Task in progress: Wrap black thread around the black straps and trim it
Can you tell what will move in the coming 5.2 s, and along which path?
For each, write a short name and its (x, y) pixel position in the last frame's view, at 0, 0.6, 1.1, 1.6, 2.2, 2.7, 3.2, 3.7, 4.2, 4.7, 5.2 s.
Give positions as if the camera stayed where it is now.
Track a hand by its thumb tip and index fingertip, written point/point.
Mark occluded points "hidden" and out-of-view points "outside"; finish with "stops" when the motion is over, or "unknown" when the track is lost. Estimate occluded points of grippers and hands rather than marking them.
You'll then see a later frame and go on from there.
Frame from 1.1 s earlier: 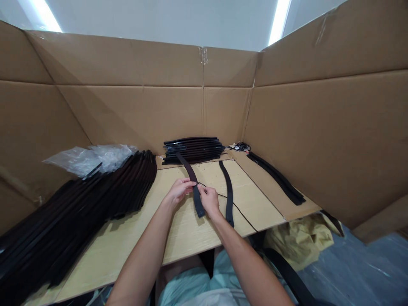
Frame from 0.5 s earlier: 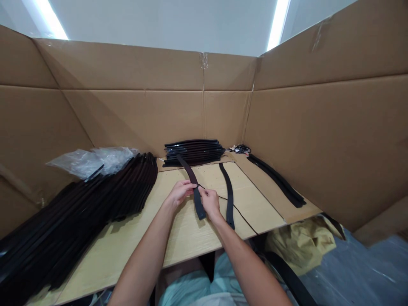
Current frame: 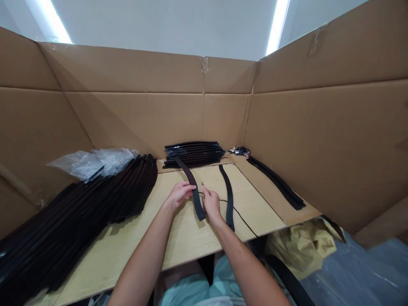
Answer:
black strap with thread-wrapped middle: (193, 182) (192, 181) (192, 169) (186, 173) (194, 176) (197, 184) (200, 189) (198, 193) (195, 196) stops
small black thread snips: (203, 186) (209, 180) (215, 172) (215, 168) (222, 170) (224, 172) (223, 174) (219, 177) (219, 178) (217, 188) (217, 187)
left hand: (198, 188)/(197, 185) (198, 185)/(196, 182) (205, 183)/(200, 175) (196, 174)/(192, 175) (187, 172)/(187, 176) (215, 194)/(216, 188) (217, 195)/(214, 190) (216, 196)/(213, 193) (212, 194)/(209, 192) stops
right hand: (203, 186)/(204, 199) (195, 183)/(205, 184) (203, 176)/(211, 177) (203, 176)/(215, 175) (210, 178)/(222, 178) (214, 182)/(224, 179) (214, 185)/(223, 180) (211, 188)/(220, 183) (218, 178)/(221, 182) (218, 189)/(215, 188) (218, 189)/(214, 186)

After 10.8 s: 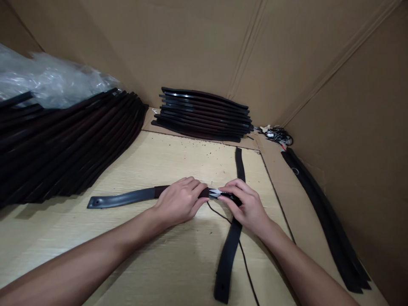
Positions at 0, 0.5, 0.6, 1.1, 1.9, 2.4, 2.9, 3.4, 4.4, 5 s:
right hand: (222, 196)/(217, 192) (221, 196)/(217, 192) (222, 196)/(217, 191) (222, 196)/(218, 191) (220, 197)/(217, 193) (224, 200)/(215, 197) (228, 198)/(219, 195) (224, 200)/(216, 199) stops

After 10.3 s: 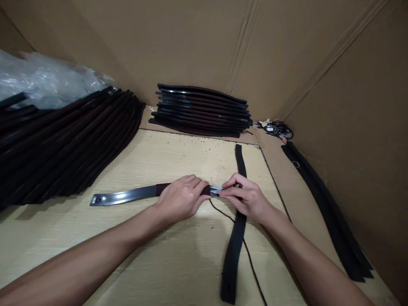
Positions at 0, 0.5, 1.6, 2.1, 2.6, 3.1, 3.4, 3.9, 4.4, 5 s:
left hand: (211, 196)/(207, 188) (211, 195)/(207, 188) (211, 197)/(210, 180) stops

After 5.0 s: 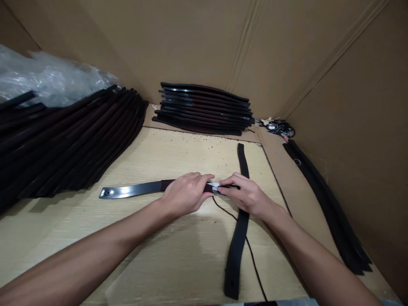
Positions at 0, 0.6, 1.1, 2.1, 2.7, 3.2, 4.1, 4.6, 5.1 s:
black strap with thread-wrapped middle: (186, 185) (186, 185) (186, 185) (187, 185) (202, 161) (196, 165) (199, 166) (217, 149) (234, 143)
small black thread snips: (220, 185) (221, 186) (232, 182) (243, 172) (260, 175) stops
left hand: (212, 194)/(212, 179) (212, 194)/(212, 179) (212, 193)/(212, 178) (214, 193)/(210, 181) (217, 186)/(208, 181) (213, 178)/(211, 184) (216, 185)/(212, 184) stops
right hand: (228, 193)/(217, 192) (225, 195)/(216, 194) (237, 188)/(230, 189) (239, 176)/(234, 169) (217, 198)/(221, 190) (209, 209)/(223, 202) (210, 209)/(223, 201) (215, 198)/(232, 192) (226, 187)/(243, 188)

